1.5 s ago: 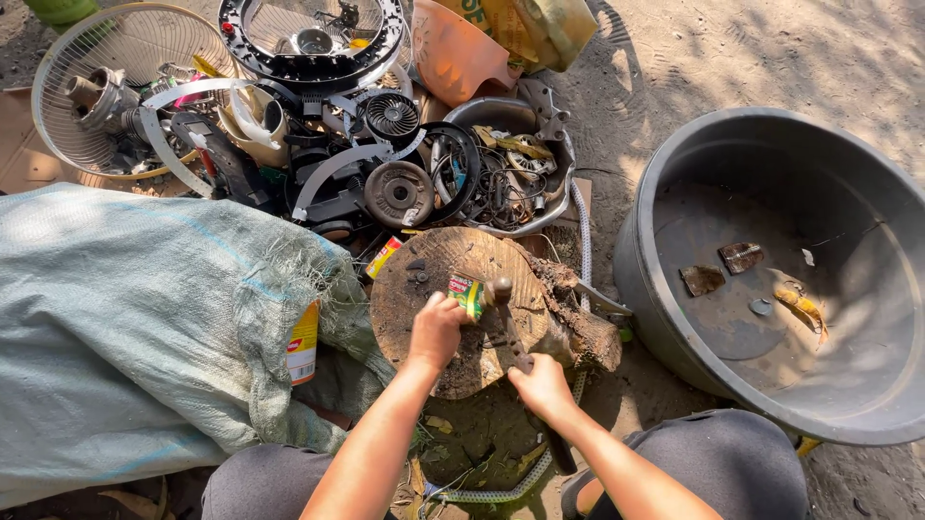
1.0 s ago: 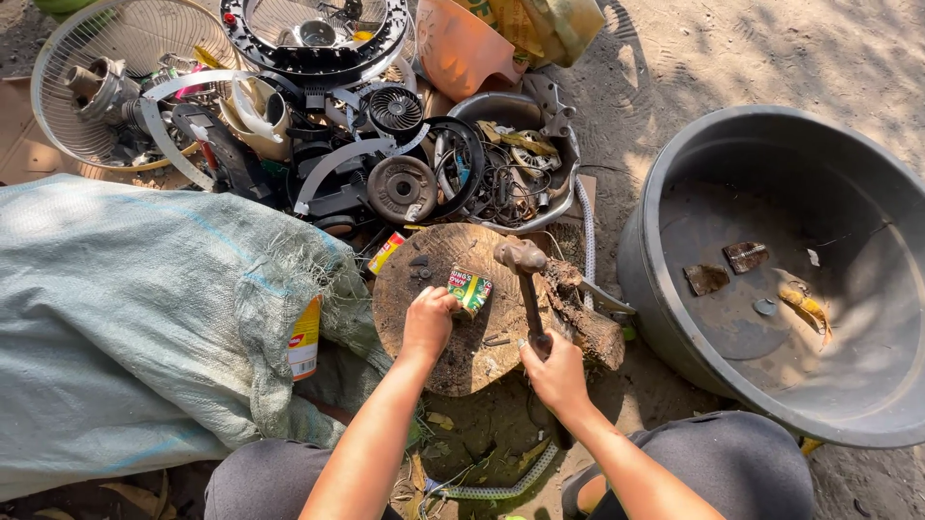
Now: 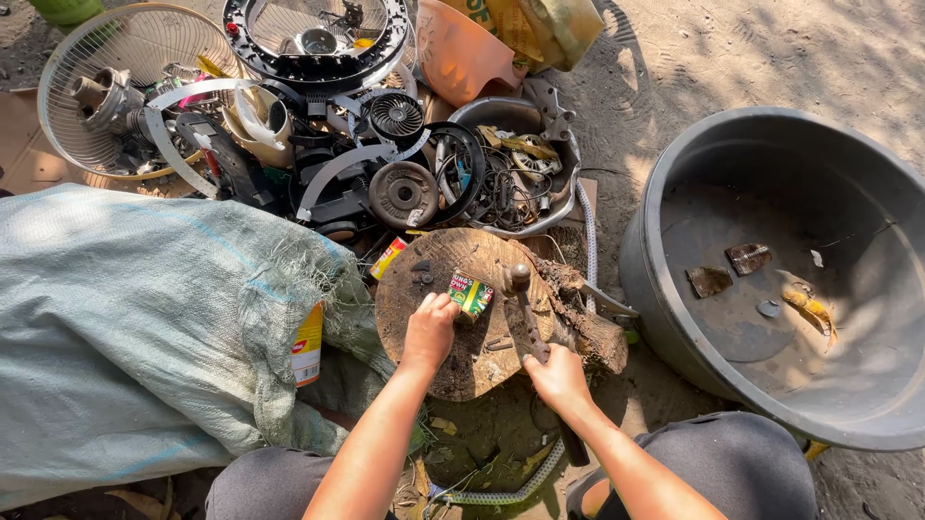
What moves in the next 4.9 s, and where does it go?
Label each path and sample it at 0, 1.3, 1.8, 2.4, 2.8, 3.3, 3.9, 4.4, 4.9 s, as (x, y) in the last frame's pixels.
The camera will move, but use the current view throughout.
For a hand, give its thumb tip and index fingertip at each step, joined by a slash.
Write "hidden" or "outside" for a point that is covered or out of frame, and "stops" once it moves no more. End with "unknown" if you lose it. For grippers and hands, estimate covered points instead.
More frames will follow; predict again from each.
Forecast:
left hand: (454, 309)/(455, 317) (468, 319)/(456, 289) (470, 323)/(457, 301) (471, 322)/(456, 307) (470, 321)/(455, 307) (470, 322)/(455, 307) (472, 322)/(456, 308) (473, 323)/(457, 309) (478, 331)/(458, 305)
right hand: (524, 362)/(535, 373) (530, 357)/(536, 365) (511, 346)/(516, 359) (516, 350)/(526, 361) (516, 365)/(524, 372) (513, 361)/(524, 367) (505, 364)/(516, 372) (526, 353)/(529, 358) (511, 356)/(519, 363)

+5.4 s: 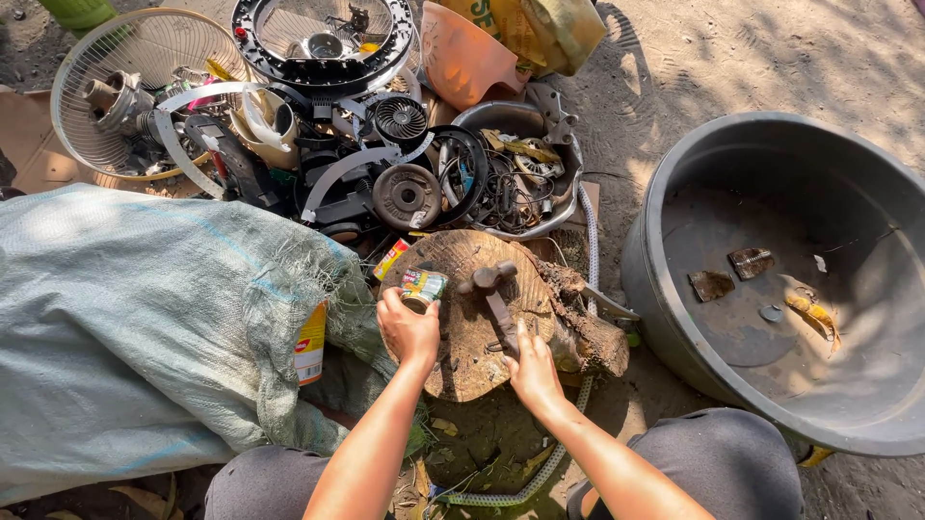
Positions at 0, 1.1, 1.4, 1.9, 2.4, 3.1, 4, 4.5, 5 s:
small green-labelled can: (422, 286) (530, 303) (729, 255) (776, 278) stops
large orange Richeese tin: (309, 344) (309, 344) (309, 344) (309, 344) (309, 344) (309, 344) (281, 349) (280, 364) (306, 384)
pale blue-green woven sack: (158, 338) (158, 338) (158, 338) (158, 338) (158, 338) (158, 338) (86, 340) (95, 345) (69, 344)
left hand: (438, 305)/(402, 294) (508, 340)/(493, 303) (488, 324)/(475, 303) (465, 315)/(461, 301) (362, 331)/(353, 322) (293, 354)/(267, 349) (198, 293)/(203, 292) (226, 313)/(232, 321) (198, 294)/(190, 281)
right hand: (504, 360)/(520, 324) (555, 305)/(555, 305) (723, 289)/(713, 300) (518, 358)/(516, 323) (489, 384)/(468, 350) (456, 429)/(429, 401) (328, 367)/(303, 321) (313, 341)/(300, 316) (343, 400)/(340, 387)

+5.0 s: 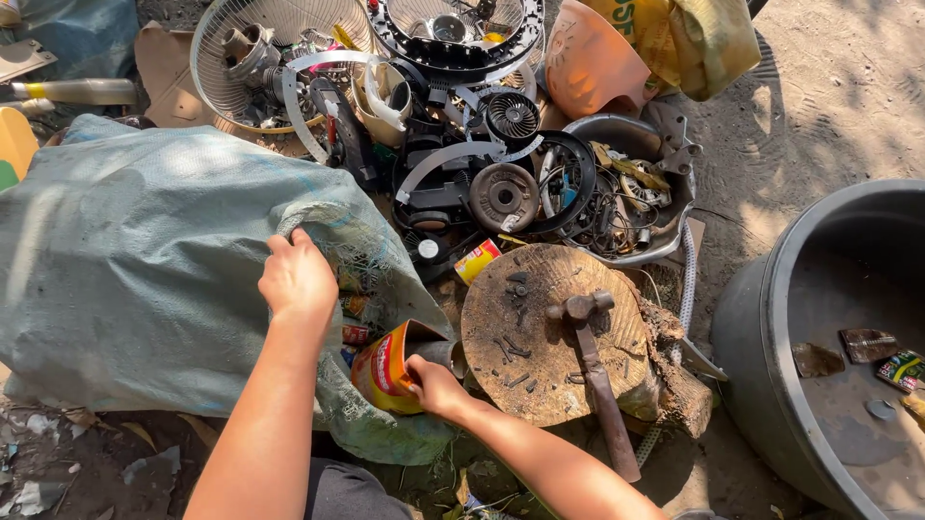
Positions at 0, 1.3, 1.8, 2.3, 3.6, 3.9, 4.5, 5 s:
large orange Richeese tin: (397, 370) (426, 388) stops
pale blue-green woven sack: (185, 277) (190, 278) (206, 280) (198, 282) (187, 275) (191, 278) (190, 281) (234, 291)
left hand: (303, 253)/(297, 238) (301, 276)/(309, 269) (377, 271)/(393, 246) (333, 286)/(368, 282) (316, 331)/(362, 268) (320, 324)/(362, 267) (326, 308)/(361, 262) (444, 286)/(466, 262)
right hand: (409, 387)/(408, 372) (441, 234)/(445, 231) (505, 223)/(506, 221) (439, 315)/(440, 307) (389, 355)/(381, 336) (385, 362)/(377, 349) (381, 355)/(379, 350) (517, 356)/(511, 346)

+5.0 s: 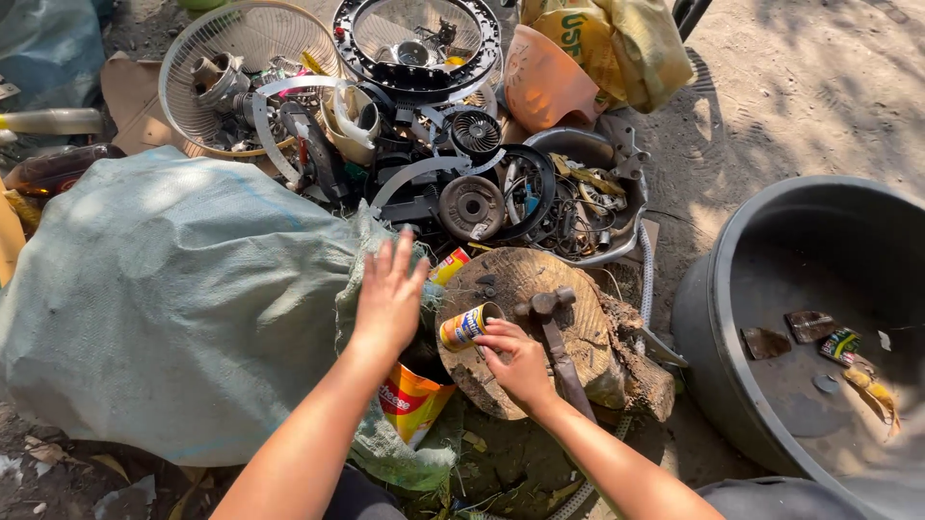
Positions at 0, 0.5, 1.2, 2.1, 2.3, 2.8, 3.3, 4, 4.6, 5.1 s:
ball-peen hammer: (565, 370) (565, 370) (575, 365) (573, 407) (572, 413) (587, 395) (584, 392) (587, 393) (579, 392) (587, 385)
small yellow, white and blue can: (468, 326) (513, 331) (522, 336) (516, 328) stops
pale blue-green woven sack: (195, 308) (241, 320) stops
left hand: (407, 288)/(427, 263) (500, 363)/(492, 321) (503, 360)/(502, 337) (502, 350)/(501, 322) stops
right hand: (484, 349)/(477, 340) (533, 353)/(527, 344) (578, 401)/(573, 342) (560, 423)/(560, 413) (558, 429)/(563, 431) (575, 411)/(584, 418) (569, 411)/(576, 414) (572, 411)/(577, 414) (568, 414)/(574, 419) (578, 402)/(579, 405)

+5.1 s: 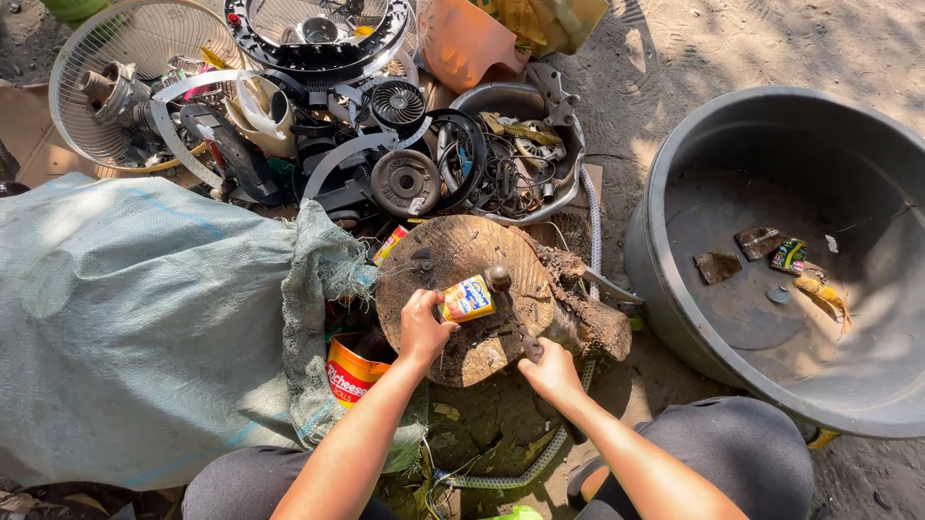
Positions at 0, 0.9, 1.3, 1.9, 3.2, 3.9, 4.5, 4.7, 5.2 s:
ball-peen hammer: (530, 347) (520, 352) (522, 350) (532, 329) (536, 328) (523, 347) (526, 343) (538, 344) (526, 363)
right hand: (527, 364)/(530, 367) (515, 373)/(518, 376) (514, 368)/(520, 374) (517, 345)/(525, 351) (524, 345)/(527, 341) (510, 362)/(519, 357) (511, 362)/(520, 362) (520, 362)/(526, 362) (527, 386)/(531, 388)

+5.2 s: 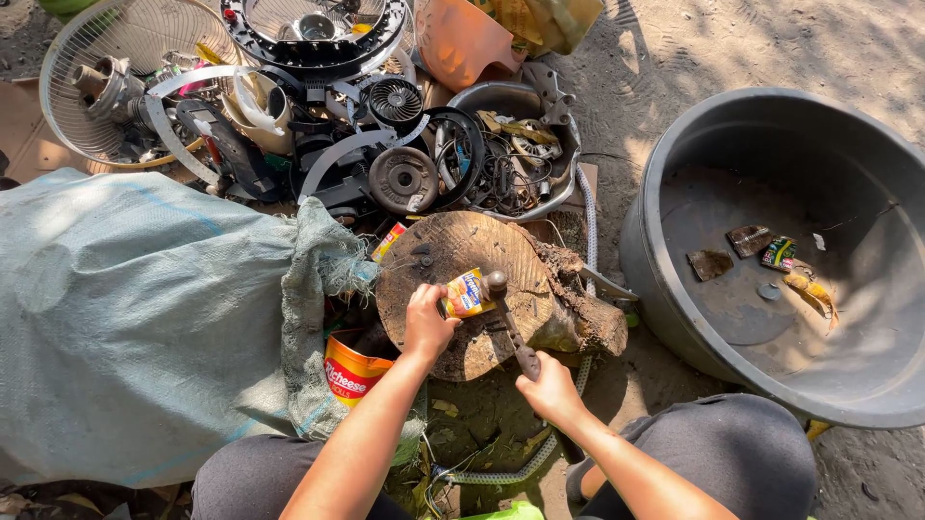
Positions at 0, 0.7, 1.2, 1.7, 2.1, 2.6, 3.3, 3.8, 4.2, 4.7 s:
ball-peen hammer: (526, 358) (521, 350) (526, 336) (516, 342) (514, 344) (521, 339) (523, 375) (523, 374) (537, 346) (530, 358)
right hand: (526, 381)/(530, 382) (517, 367)/(521, 367) (518, 360)/(524, 360) (507, 360)/(510, 356) (506, 362)/(514, 359) (515, 365)/(520, 365) (523, 400)/(528, 403) (523, 397)/(529, 401) (530, 368)/(537, 370) (528, 381)/(532, 386)

